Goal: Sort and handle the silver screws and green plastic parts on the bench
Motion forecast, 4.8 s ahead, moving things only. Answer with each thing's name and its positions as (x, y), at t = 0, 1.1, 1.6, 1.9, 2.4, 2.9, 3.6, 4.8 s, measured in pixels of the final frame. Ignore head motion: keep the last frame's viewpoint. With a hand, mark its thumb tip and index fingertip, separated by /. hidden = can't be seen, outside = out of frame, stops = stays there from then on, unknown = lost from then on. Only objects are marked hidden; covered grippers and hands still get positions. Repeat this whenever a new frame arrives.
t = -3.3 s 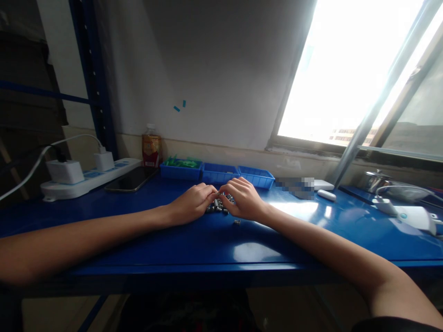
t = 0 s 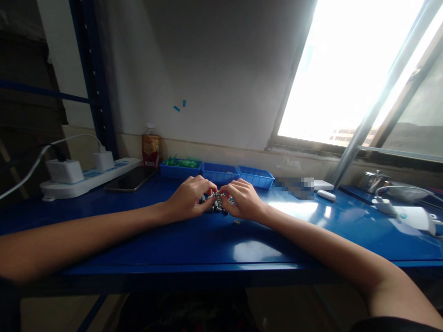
silver screw: (217, 192) (218, 193) (217, 193) (217, 192) (217, 191) (263, 168) hidden hidden
left hand: (216, 197)/(215, 193) (215, 197)/(214, 194) (216, 196)/(212, 196) (215, 197)/(215, 191) (216, 195)/(213, 194) (198, 192)/(204, 191) (210, 195)/(208, 197) (214, 198)/(212, 202)
right hand: (222, 198)/(221, 196) (222, 198)/(221, 196) (220, 198)/(219, 196) (221, 197)/(220, 195) (220, 198)/(219, 194) (261, 168)/(262, 164) (219, 202)/(217, 193) (219, 203)/(218, 199)

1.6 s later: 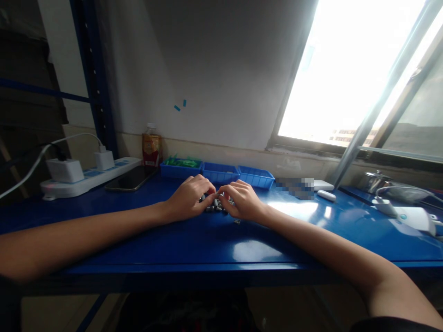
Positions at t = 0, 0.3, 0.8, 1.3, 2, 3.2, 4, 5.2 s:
silver screw: (217, 193) (217, 192) (217, 191) (263, 168) hidden hidden hidden hidden
left hand: (216, 196)/(212, 196) (215, 197)/(215, 191) (216, 195)/(213, 194) (198, 191)/(205, 191) (210, 195)/(208, 197) (214, 198)/(212, 202) (215, 198)/(213, 200) (215, 199)/(214, 196)
right hand: (220, 198)/(219, 196) (221, 197)/(220, 195) (220, 198)/(219, 194) (261, 168)/(263, 164) (219, 202)/(217, 193) (219, 203)/(218, 198) (219, 202)/(219, 197) (219, 201)/(220, 196)

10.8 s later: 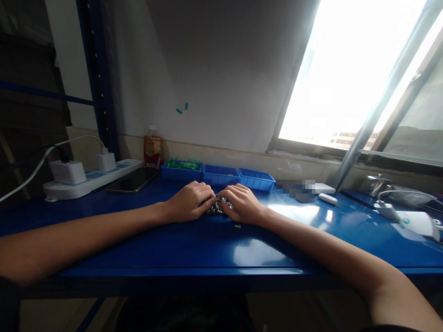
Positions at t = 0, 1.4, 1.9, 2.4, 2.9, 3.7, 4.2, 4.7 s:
silver screw: (217, 197) (242, 175) hidden hidden hidden hidden hidden hidden
left hand: (216, 202)/(213, 204) (215, 205)/(213, 207) (205, 198)/(208, 195) (210, 194)/(207, 196) (216, 199)/(214, 197) (215, 201)/(216, 195) (215, 198)/(213, 200) (215, 198)/(213, 198)
right hand: (220, 205)/(219, 199) (244, 179)/(246, 177) (241, 178)/(240, 174) (228, 192)/(226, 189) (220, 202)/(221, 199) (221, 200)/(220, 197) (221, 202)/(220, 197) (220, 203)/(220, 195)

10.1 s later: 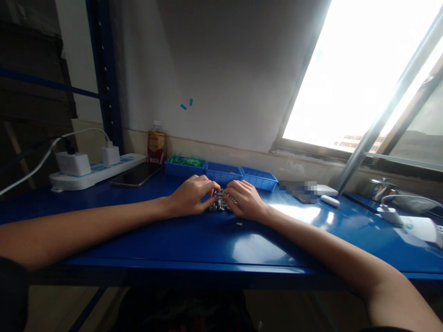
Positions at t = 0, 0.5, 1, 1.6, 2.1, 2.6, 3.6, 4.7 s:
silver screw: (221, 191) (221, 191) (224, 187) (242, 173) (239, 175) (237, 176) hidden hidden
right hand: (224, 198)/(224, 196) (225, 198)/(223, 194) (229, 191)/(228, 188) (243, 174)/(244, 171) (240, 180)/(238, 176) (237, 181)/(238, 174) (219, 193)/(218, 194) (222, 197)/(220, 197)

